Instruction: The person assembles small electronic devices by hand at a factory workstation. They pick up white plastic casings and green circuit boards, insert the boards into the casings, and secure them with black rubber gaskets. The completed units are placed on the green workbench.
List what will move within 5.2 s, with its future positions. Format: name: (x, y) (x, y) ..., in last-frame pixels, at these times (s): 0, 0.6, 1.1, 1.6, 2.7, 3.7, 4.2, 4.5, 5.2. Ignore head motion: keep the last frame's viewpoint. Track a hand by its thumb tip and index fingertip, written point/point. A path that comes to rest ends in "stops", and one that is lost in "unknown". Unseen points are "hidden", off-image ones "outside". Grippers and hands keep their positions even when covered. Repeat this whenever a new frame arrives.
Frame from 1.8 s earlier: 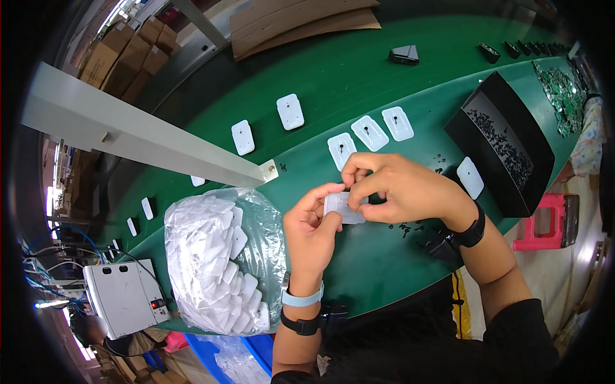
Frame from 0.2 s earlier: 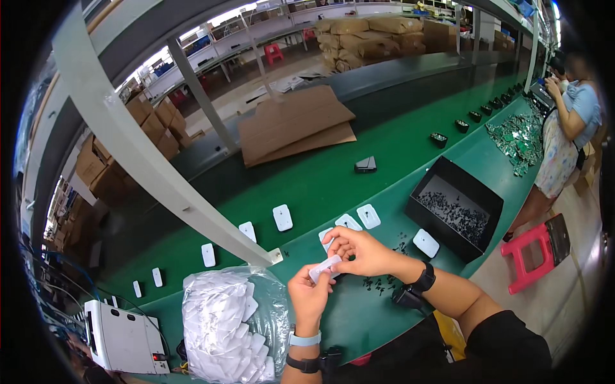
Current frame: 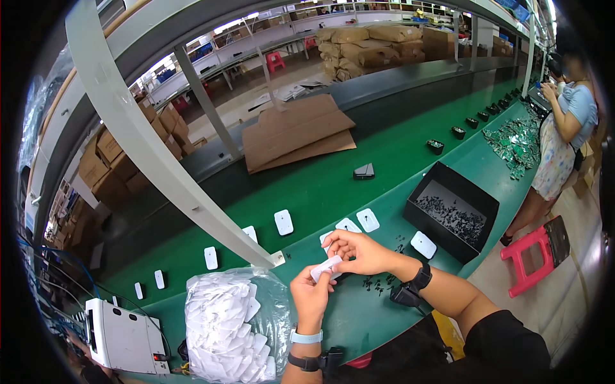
white plastic cover: (326, 268) (331, 268) (317, 256) (309, 257) (291, 254) (320, 263) stops
black casing with circuit board: (363, 172) (363, 172) (353, 176) (337, 184) (342, 238) (334, 246) (331, 249) stops
left hand: (327, 269)/(328, 267) (333, 268)/(337, 268) (315, 258)/(322, 256) (306, 259)/(314, 252) (282, 264)/(293, 252) (321, 271)/(311, 253) (331, 273)/(320, 254) (332, 273)/(321, 253) (331, 275)/(319, 259)
right hand: (335, 271)/(324, 250) (335, 271)/(323, 255) (353, 182)/(358, 155) (335, 192)/(334, 183) (323, 237)/(314, 226) (335, 265)/(328, 238) (334, 266)/(328, 240) (334, 267)/(327, 242) (334, 271)/(322, 244)

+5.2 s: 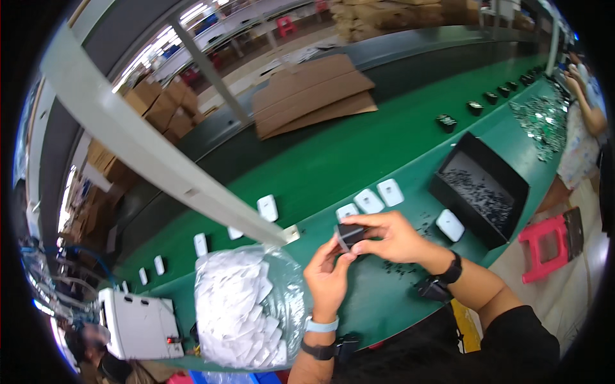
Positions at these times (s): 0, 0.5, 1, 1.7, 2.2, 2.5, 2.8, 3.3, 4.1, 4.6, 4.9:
white plastic cover: (342, 240) (348, 242) (335, 239) (343, 253) (348, 246) (338, 198) (334, 160) (334, 173) (325, 186) stops
black casing with circuit board: (352, 234) (342, 236) (338, 233) (342, 247) (347, 235) (351, 189) (346, 184) (340, 178) (307, 195) stops
left hand: (351, 254)/(338, 235) (341, 253)/(329, 236) (328, 263)/(323, 254) (328, 268)/(327, 257) (334, 247)/(330, 234) (339, 241)/(334, 228) (346, 239)/(347, 236) (347, 244)/(344, 240) (346, 272)/(333, 257) (343, 262)/(336, 249) (330, 261)/(333, 247)
right hand: (354, 250)/(342, 220) (341, 252)/(328, 221) (344, 246)/(330, 219) (341, 260)/(331, 231) (342, 250)/(335, 221) (343, 193)/(337, 172) (337, 160)/(331, 146) (337, 175)/(334, 158) (376, 239)/(376, 231) (445, 189)/(498, 133) unknown

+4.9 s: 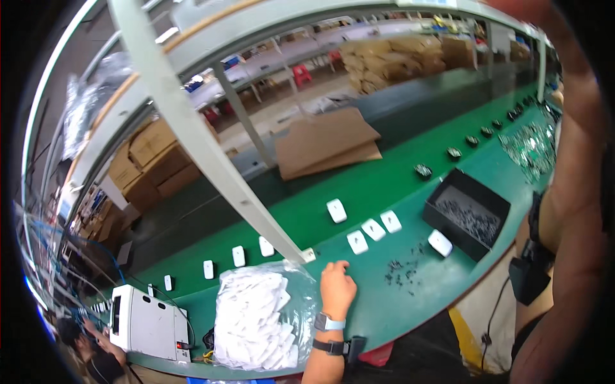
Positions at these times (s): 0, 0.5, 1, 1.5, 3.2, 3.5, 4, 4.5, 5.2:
left hand: (333, 282)/(335, 271) (335, 281)/(338, 271) (340, 282)/(342, 271) (342, 271)/(344, 258) (343, 269)/(333, 263) (333, 267)/(338, 261) (348, 272)/(341, 261) (354, 275)/(356, 268) (340, 272)/(341, 273)
right hand: (416, 28)/outside (440, 18)/outside unknown

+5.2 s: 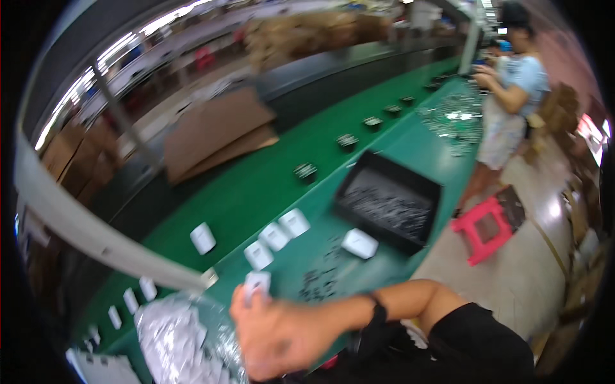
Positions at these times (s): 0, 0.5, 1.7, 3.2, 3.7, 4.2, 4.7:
white plastic cover: (257, 286) (247, 279) (255, 282) (257, 283) (243, 284) (236, 282) (242, 279)
black casing with circuit board: (306, 173) (306, 173) (306, 173) hidden hidden (256, 189) (270, 276)
small black pin: (254, 280) (248, 276) (256, 278) hidden (247, 278) stops
left hand: (257, 287)/(259, 287) (244, 276)/(249, 279) (254, 280)/(256, 277) (261, 282)/(258, 273) (246, 280)/(249, 274) (242, 279)/(247, 273) (231, 285)/(242, 271)
right hand: (260, 352)/(253, 350) outside outside (251, 197)/(250, 191) (272, 209)/(276, 202) (263, 200)/(265, 179) (280, 282)/(264, 262)

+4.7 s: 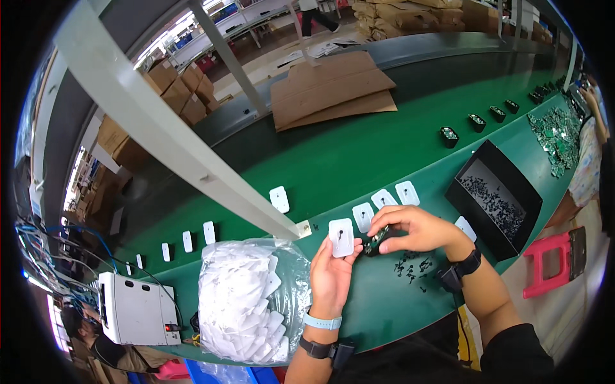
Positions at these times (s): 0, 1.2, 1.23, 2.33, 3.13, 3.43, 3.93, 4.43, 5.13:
white plastic cover: (341, 237) (359, 234) (357, 233) (325, 188) stops
black casing with circuit board: (376, 240) (365, 234) (363, 234) (342, 186) hidden hidden hidden hidden hidden
white plastic cover: hidden hidden hidden hidden hidden hidden hidden (321, 272) (364, 240)
left hand: (326, 241)/(341, 229) (357, 251)/(351, 232) (358, 250)/(351, 233) (366, 240)/(355, 231) (350, 246)/(348, 243) (310, 286)/(306, 285) (273, 289)/(266, 283) (310, 268)/(311, 270) (363, 247)/(363, 230)
right hand: (381, 249)/(370, 226) (364, 241)/(363, 223) (364, 240)/(363, 223) (335, 165)/(330, 146) (410, 227)/(407, 228) (404, 243)/(402, 242) (399, 244)/(403, 239) (378, 260)/(381, 254) (378, 239)/(384, 231)

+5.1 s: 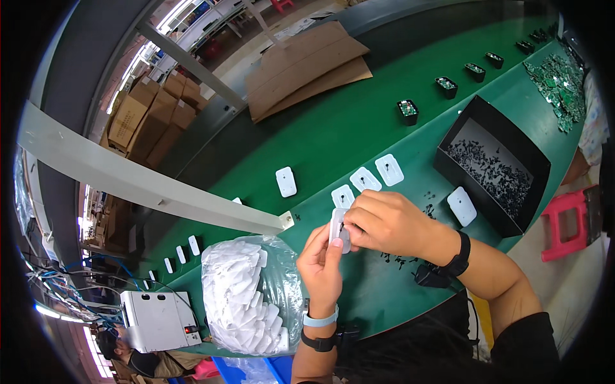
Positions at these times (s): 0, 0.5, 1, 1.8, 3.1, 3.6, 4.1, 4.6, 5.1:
white plastic cover: (338, 230) (342, 234) (347, 239) (318, 219) (338, 222) (317, 223) (303, 223) (305, 223) (314, 224)
black casing with circuit board: (407, 112) (407, 112) (407, 112) hidden (345, 221) (338, 227) (330, 247) (335, 248) (329, 240)
small black pin: hidden hidden hidden (319, 216) hidden (316, 219) (301, 219) (303, 219) (312, 221)
left hand: (338, 237)/(339, 219) (343, 239)/(344, 223) (349, 242)/(352, 230) (317, 221)/(321, 207) (336, 236)/(335, 218) (305, 232)/(310, 213) (290, 233)/(299, 213) (293, 234)/(300, 213) (304, 235)/(308, 215)
right hand: (353, 228)/(356, 220) (353, 235)/(346, 218) (359, 239)/(352, 226) (386, 110)/(389, 102) (351, 232)/(347, 207) (356, 236)/(341, 210) (357, 251)/(337, 238) (360, 259)/(346, 250) (354, 250)/(343, 216)

